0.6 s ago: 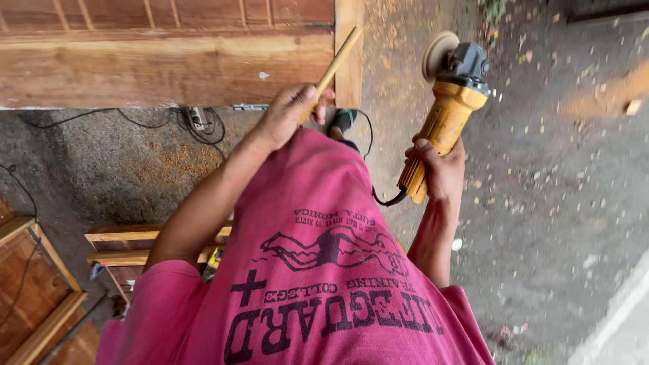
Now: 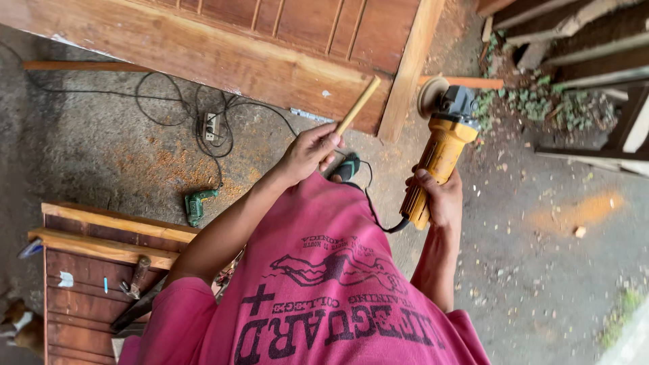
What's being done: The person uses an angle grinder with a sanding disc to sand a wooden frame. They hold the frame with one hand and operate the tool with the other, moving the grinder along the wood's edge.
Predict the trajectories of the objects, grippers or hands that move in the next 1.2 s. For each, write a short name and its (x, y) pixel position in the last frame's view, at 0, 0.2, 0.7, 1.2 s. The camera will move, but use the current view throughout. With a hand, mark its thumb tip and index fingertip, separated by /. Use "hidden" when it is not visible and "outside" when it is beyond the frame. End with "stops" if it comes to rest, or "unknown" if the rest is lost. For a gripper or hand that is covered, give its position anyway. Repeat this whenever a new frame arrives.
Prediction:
yellow angle grinder: (442, 147) (442, 176) (433, 199) (418, 186)
thin wooden stick: (352, 115) (366, 132) (371, 139) (368, 141)
left hand: (335, 137)/(347, 126) (350, 138)/(349, 135) (358, 143)/(356, 139) (356, 148)/(355, 142)
right hand: (420, 171)/(428, 161) (415, 196)/(426, 187) (409, 221)/(429, 210) (400, 215)/(422, 199)

